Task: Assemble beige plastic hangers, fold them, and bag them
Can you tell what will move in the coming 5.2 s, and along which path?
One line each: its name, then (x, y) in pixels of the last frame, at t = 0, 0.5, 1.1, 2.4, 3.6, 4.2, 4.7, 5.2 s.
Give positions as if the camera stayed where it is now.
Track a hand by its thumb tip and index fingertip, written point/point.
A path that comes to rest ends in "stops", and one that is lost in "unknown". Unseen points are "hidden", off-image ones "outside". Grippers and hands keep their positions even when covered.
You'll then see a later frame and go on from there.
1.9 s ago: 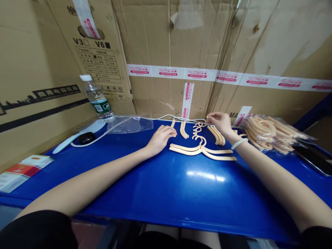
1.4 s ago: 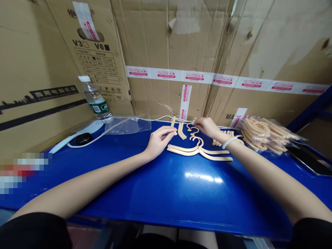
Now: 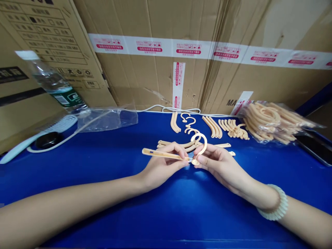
beige plastic hanger arm: (165, 155) (168, 157) (166, 154) (167, 152) (168, 149) (165, 147) (164, 152) (167, 153)
beige plastic hanger hook: (200, 144) (200, 145) (199, 147) (201, 148) (200, 148) (204, 147) (202, 149) (205, 151)
left hand: (189, 160)/(184, 160) (191, 164)/(184, 166) (190, 166)/(183, 166) (193, 170)/(184, 166) (191, 168)/(181, 165) (188, 161)/(179, 159) (191, 166)/(181, 163) (192, 167)/(183, 164)
right hand: (196, 158)/(195, 153) (194, 159)/(196, 156) (194, 159)/(196, 157) (192, 163)/(197, 160) (193, 161)/(197, 161) stops

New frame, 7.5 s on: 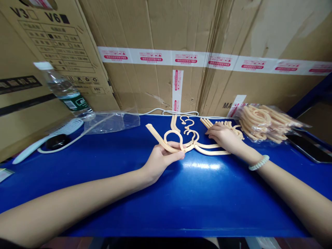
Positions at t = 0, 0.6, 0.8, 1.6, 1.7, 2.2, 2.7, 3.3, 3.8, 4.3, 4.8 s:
beige plastic hanger arm: (161, 142) (161, 142) (163, 141) (169, 144) (171, 143) (169, 142) (160, 135) (176, 152) (182, 156) (176, 149) (177, 150)
beige plastic hanger hook: (174, 138) (175, 139) (175, 140) (178, 146) (179, 146) (182, 143) (181, 127) (195, 138) (194, 140) (189, 133) (188, 134)
beige plastic hanger arm: (206, 125) (199, 129) (197, 129) (205, 142) (205, 142) (201, 140) (208, 145) (210, 155) (210, 157) (204, 150) (203, 150)
assembled beige plastic hanger: (195, 145) (195, 145) (195, 145) (195, 145) (195, 145) (195, 145) (195, 145) (195, 145) (195, 145) (188, 141) (188, 141)
assembled beige plastic hanger: (193, 142) (193, 142) (193, 142) (193, 142) (193, 142) (193, 142) (193, 142) (193, 142) (193, 142) (187, 138) (187, 138)
left hand: (188, 154)/(186, 149) (187, 154)/(184, 150) (188, 154)/(180, 149) (191, 161)/(182, 153) (192, 162)/(184, 155) (189, 161)/(181, 154) (177, 141)/(169, 139) (166, 149)/(162, 147) (177, 157)/(183, 154) (171, 149)/(177, 148) (172, 150)/(176, 151)
right hand: (208, 135)/(204, 137) (213, 130)/(209, 131) (205, 137)/(207, 129) (192, 156)/(193, 151) (192, 155)/(193, 152) (191, 157)/(194, 154) (210, 150)/(210, 145) (219, 156)/(223, 154) (216, 158)/(211, 147) (210, 150)/(208, 144) (213, 149)/(209, 142)

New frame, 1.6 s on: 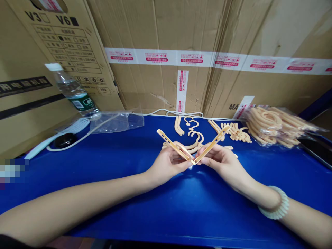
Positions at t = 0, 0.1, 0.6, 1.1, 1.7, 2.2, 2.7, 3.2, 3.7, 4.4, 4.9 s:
beige plastic hanger arm: (174, 146) (175, 145) (173, 145) (164, 137) (180, 155) (186, 159) (180, 152) stops
beige plastic hanger hook: (183, 149) (184, 149) (187, 145) (187, 129) (200, 141) (198, 142) (194, 135) stops
beige plastic hanger arm: (211, 145) (211, 145) (207, 143) (214, 148) (215, 159) (215, 161) (209, 153) stops
assembled beige plastic hanger: (199, 148) (199, 148) (199, 148) (199, 148) (199, 148) (199, 148) (193, 143) stops
assembled beige plastic hanger: (198, 144) (198, 144) (198, 144) (198, 144) (198, 144) (198, 144) (192, 140) stops
left hand: (197, 165)/(187, 156) (197, 166)/(189, 158) (194, 165)/(186, 157) (182, 144)/(174, 141) (171, 151)/(166, 149) (182, 159)/(187, 157) (176, 151)/(182, 150) (177, 152)/(180, 153) (176, 151)/(181, 152) stops
right hand: (198, 159)/(199, 154) (198, 159)/(198, 155) (196, 161)/(200, 158) (217, 154)/(217, 148) (226, 160)/(229, 158) (222, 162)/(217, 150) (215, 153)/(214, 146) (218, 152)/(214, 144) (217, 155)/(216, 156) (218, 154)/(222, 156) (218, 161)/(221, 166)

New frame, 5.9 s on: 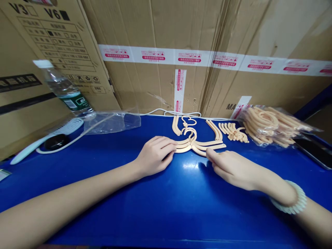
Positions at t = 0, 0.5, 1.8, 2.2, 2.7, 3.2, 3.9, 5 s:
beige plastic hanger arm: (203, 154) (202, 154) (211, 156) stops
beige plastic hanger arm: (174, 126) (174, 126) (172, 127) (170, 124) (186, 143) (176, 146) (170, 154) (169, 158)
beige plastic hanger hook: (191, 122) (191, 122) (192, 123) (215, 104) (202, 150) (201, 145) (201, 147) (200, 149)
left hand: (173, 150)/(177, 151) (173, 150)/(177, 151) (171, 131)/(175, 132) (169, 125)/(174, 129) (186, 155)/(189, 156) (185, 158)/(180, 147) (186, 160)/(180, 161) (187, 165)/(179, 171)
right hand: (212, 163)/(213, 165) (212, 165)/(211, 168) (192, 124)/(195, 124) (213, 106)/(211, 109) (209, 142)/(202, 144) (196, 158)/(206, 150) (195, 160)/(198, 157) (194, 162)/(200, 160)

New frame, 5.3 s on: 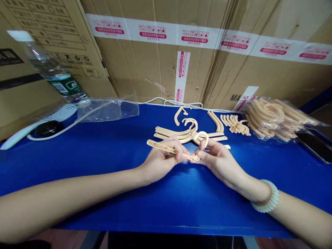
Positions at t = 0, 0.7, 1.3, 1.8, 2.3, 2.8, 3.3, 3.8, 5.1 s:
beige plastic hanger arm: (169, 149) (166, 151) (172, 141) (172, 139) (171, 138) (170, 137) (169, 137) (166, 136) (173, 138)
beige plastic hanger hook: (202, 140) (205, 139) (204, 141) (189, 136) (182, 135) (180, 137) (179, 138) (185, 136) (181, 143)
beige plastic hanger arm: (216, 121) (216, 121) (216, 121) (216, 121) (215, 120) (217, 120) (217, 121) (213, 121) (218, 143)
left hand: (188, 155)/(178, 163) (184, 154)/(177, 164) (189, 155)/(181, 147) (193, 155)/(184, 150) (193, 153)/(183, 146) (192, 154)/(184, 145) (192, 155)/(188, 153) (191, 152)/(187, 149) (195, 159)/(185, 150)
right hand: (196, 153)/(203, 151) (197, 153)/(203, 151) (195, 151)/(203, 155) (205, 137)/(201, 134) (220, 129)/(214, 132) (226, 130)/(219, 132) (225, 130)/(221, 133) (237, 116)/(229, 118) (196, 161)/(197, 156)

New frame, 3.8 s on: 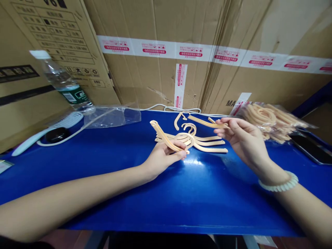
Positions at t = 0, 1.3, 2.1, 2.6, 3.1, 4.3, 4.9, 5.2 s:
beige plastic hanger arm: (210, 150) (210, 150) (210, 150) (210, 150) (210, 150) (204, 144) stops
beige plastic hanger arm: (166, 140) (172, 141) (160, 131) (168, 130) (173, 149) (177, 147) stops
beige plastic hanger hook: (183, 139) (180, 145) (180, 123) (191, 121) (191, 133) (191, 129) stops
beige plastic hanger arm: (209, 124) (213, 145) (207, 143) (206, 145) (207, 153) (204, 148) (205, 148) (204, 152)
left hand: (189, 153)/(186, 151) (193, 160)/(184, 152) (180, 139)/(168, 136) (162, 127)/(158, 121) (165, 146)/(160, 144) (172, 145)/(175, 134) stops
right hand: (229, 120)/(223, 122) (194, 162)/(195, 157) (208, 145)/(212, 141) (217, 148)/(221, 147) (219, 153)/(223, 154) (210, 144)/(206, 140) (215, 142)/(207, 142) (205, 152)/(203, 151)

